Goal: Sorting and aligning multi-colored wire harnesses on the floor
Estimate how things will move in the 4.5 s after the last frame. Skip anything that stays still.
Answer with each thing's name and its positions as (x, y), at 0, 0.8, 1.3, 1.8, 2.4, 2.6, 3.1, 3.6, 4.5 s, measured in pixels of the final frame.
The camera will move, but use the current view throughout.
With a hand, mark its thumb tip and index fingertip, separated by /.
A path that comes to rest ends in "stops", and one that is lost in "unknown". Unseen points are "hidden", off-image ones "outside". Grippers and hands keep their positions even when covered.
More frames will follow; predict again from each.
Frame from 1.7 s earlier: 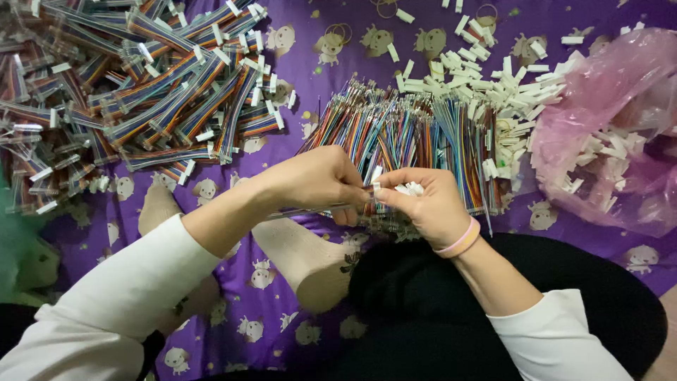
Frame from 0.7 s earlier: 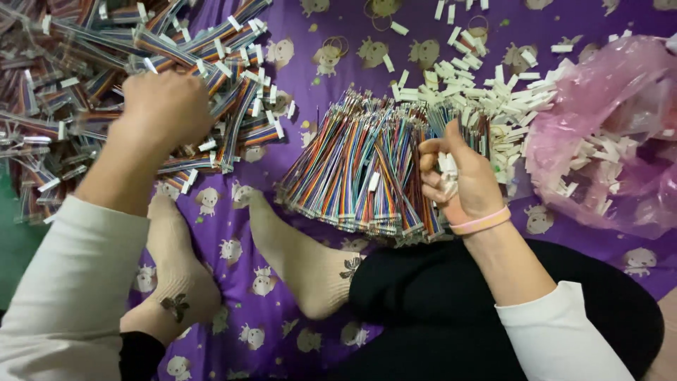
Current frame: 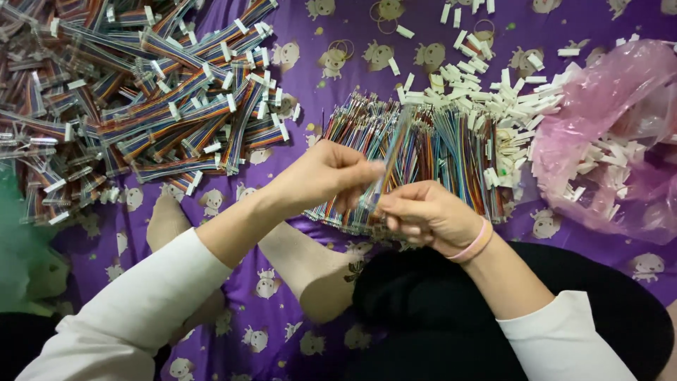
multi-colored wire harness: (389, 161) (379, 153) (392, 139) (361, 132) (376, 139) (375, 140) (389, 130) (400, 132) (367, 121)
green plastic bag: (23, 254) (23, 254) (23, 254) outside outside outside (83, 211) stops
left hand: (384, 165)/(368, 195) (303, 113)/(301, 126) (185, 195)/(195, 216) (46, 179)/(48, 172) (102, 94)/(80, 105) (127, 89)/(122, 90) unknown
right hand: (381, 201)/(379, 217) (390, 185)/(378, 191) (399, 175)/(385, 183) (372, 163)/(363, 173) (387, 168)/(376, 176) (387, 168)/(376, 173) (396, 158)/(387, 168) (397, 175)/(399, 186) (380, 190)/(386, 202)

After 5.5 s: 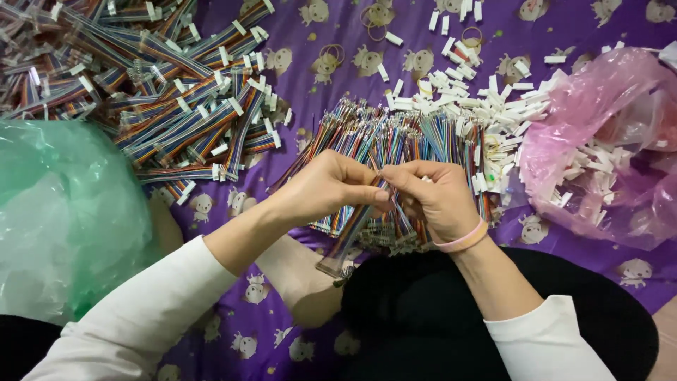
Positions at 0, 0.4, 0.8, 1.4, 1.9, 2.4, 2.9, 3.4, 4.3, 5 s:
multi-colored wire harness: (354, 225) (355, 223) (352, 219) (354, 222) (348, 221) (348, 226) (349, 226) (345, 228) (329, 218) (311, 223)
handful of white plastic connectors: (416, 187) (422, 184) (420, 187) (420, 188) (420, 189) (419, 190) (418, 190) (417, 191) (406, 219) (408, 205)
left hand: (389, 196)/(386, 202) (384, 200)/(381, 204) (383, 195)/(382, 200) (381, 198)/(383, 200) (380, 197)/(382, 203) (381, 201)/(380, 204) (383, 201)/(381, 207) (379, 203)/(374, 208) (372, 209)/(376, 210) (361, 221)/(363, 222)
right hand: (387, 171)/(386, 179) (385, 172)/(380, 182) (382, 174)/(378, 178) (387, 176)/(382, 181) (378, 174)/(380, 182) (379, 174)/(373, 179) (383, 175)/(378, 182) (374, 174)/(369, 181) (376, 199)/(369, 186) (378, 207)/(371, 197)

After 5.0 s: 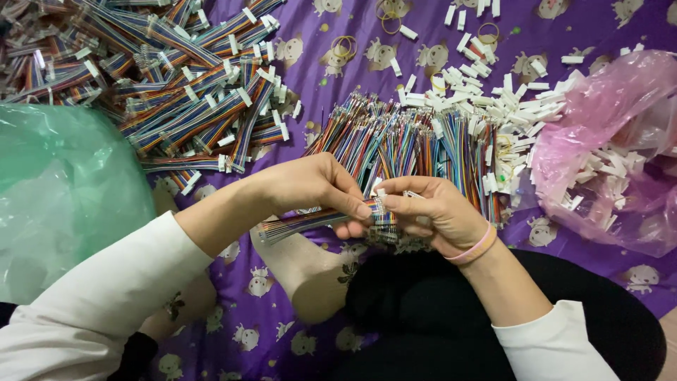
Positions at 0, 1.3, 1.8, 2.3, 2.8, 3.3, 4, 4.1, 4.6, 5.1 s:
multi-colored wire harness: (317, 218) (311, 214) (310, 214) (306, 215) (306, 216) (305, 215) (308, 216) (308, 217) (316, 208) (356, 190)
left hand: (369, 218)/(371, 220) (361, 217)/(362, 219) (361, 218)/(358, 221) (359, 218)/(357, 219) (359, 219)/(358, 220) (358, 217)/(358, 219) (358, 219)/(357, 222) (356, 221)/(354, 223) (356, 208)/(354, 219) (372, 195)/(366, 212)

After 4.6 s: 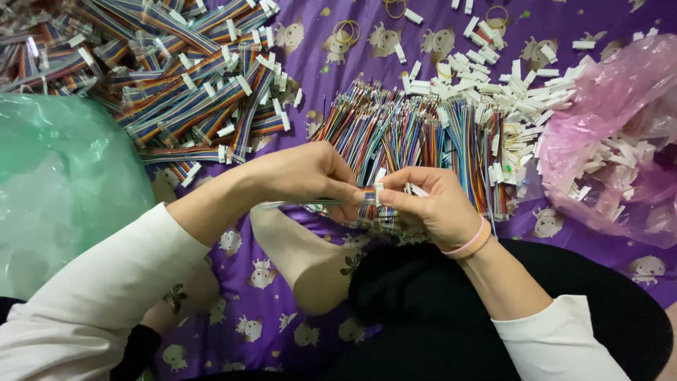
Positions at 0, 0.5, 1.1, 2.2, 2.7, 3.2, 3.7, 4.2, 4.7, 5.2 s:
multi-colored wire harness: (319, 201) (360, 182) (359, 176) (178, 57) stops
multi-colored wire harness: hidden hidden hidden (362, 170) (381, 135) (400, 131) (423, 130) (396, 128) (368, 140) (367, 227)
left hand: (360, 201)/(358, 212) (376, 187)/(370, 205) (365, 184)/(359, 196) (367, 168)/(357, 181) (385, 182)/(398, 186) (397, 159)/(417, 168) (324, 90)/(378, 108) (407, 172)/(416, 175) (367, 99)/(378, 111) (401, 192)/(400, 200)
right hand: (380, 196)/(379, 187) (383, 186)/(384, 179) (381, 181)/(381, 177) (359, 203)/(360, 217) (390, 190)/(391, 200) (401, 201)/(416, 224) (414, 218)/(425, 232) (396, 191)/(396, 199) (384, 206)/(384, 209) (399, 158)/(393, 170)

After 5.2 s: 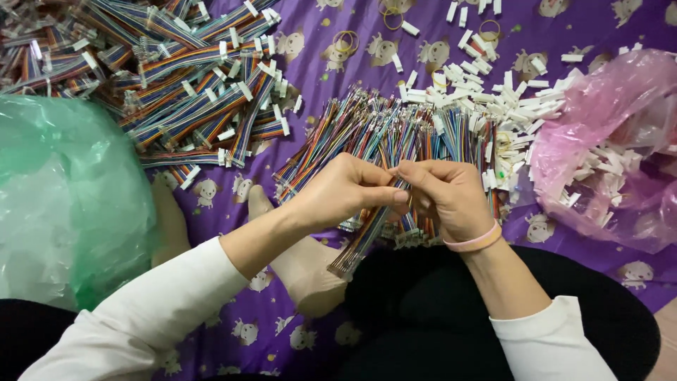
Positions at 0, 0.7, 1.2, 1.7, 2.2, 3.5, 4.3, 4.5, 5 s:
multi-colored wire harness: (365, 231) (361, 226) (363, 224) (347, 203) (334, 216) (313, 219) (312, 217) (312, 218) (329, 207)
handful of white plastic connectors: hidden hidden hidden (419, 196) (419, 219) (424, 222) (413, 205) (411, 203) (421, 199)
left hand: (398, 198)/(397, 204) (400, 196)/(393, 203) (397, 193)/(393, 200) (384, 178)/(385, 185) (382, 210)/(382, 216) (366, 224)/(367, 228) (364, 221)/(361, 224) (362, 219)/(361, 223) (371, 205)/(369, 219)
right hand: (397, 164)/(390, 176) (399, 162)/(391, 182) (401, 165)/(393, 184) (416, 173)/(394, 153) (388, 203)/(382, 189) (384, 220)/(376, 201) (377, 212)/(376, 200) (379, 213)/(377, 200) (383, 197)/(385, 186)

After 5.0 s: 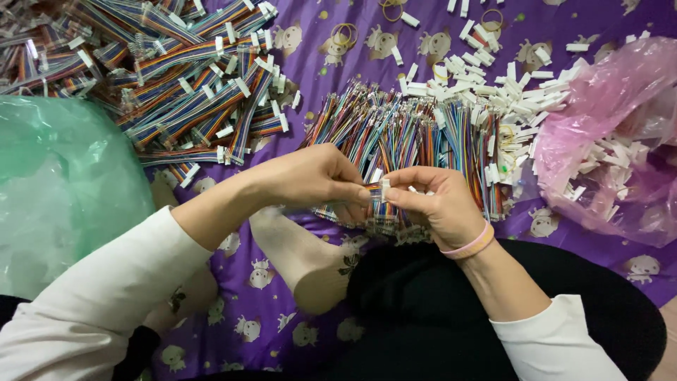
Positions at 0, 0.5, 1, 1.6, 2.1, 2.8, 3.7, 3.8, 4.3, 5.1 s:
multi-colored wire harness: (326, 203) (336, 210) (356, 183) (143, 71) stops
multi-colored wire harness: hidden hidden hidden hidden (443, 176) (398, 121) (352, 142) (357, 164) (367, 219) (354, 210)
left hand: (370, 200)/(368, 214) (367, 202)/(363, 219) (368, 189)/(354, 203) (350, 175)/(346, 177) (394, 167)/(403, 192) (394, 159)/(415, 159) (345, 82)/(357, 76) (368, 111)/(379, 121) (410, 194)/(404, 197) (402, 180)/(405, 183)
right hand: (383, 191)/(385, 180) (374, 203)/(376, 190) (377, 190)/(380, 180) (398, 178)/(411, 200) (450, 215)/(447, 216) (399, 183)/(394, 183) (371, 208)/(382, 224) (387, 194)/(377, 200) (405, 166)/(397, 166) (412, 158)/(403, 164)

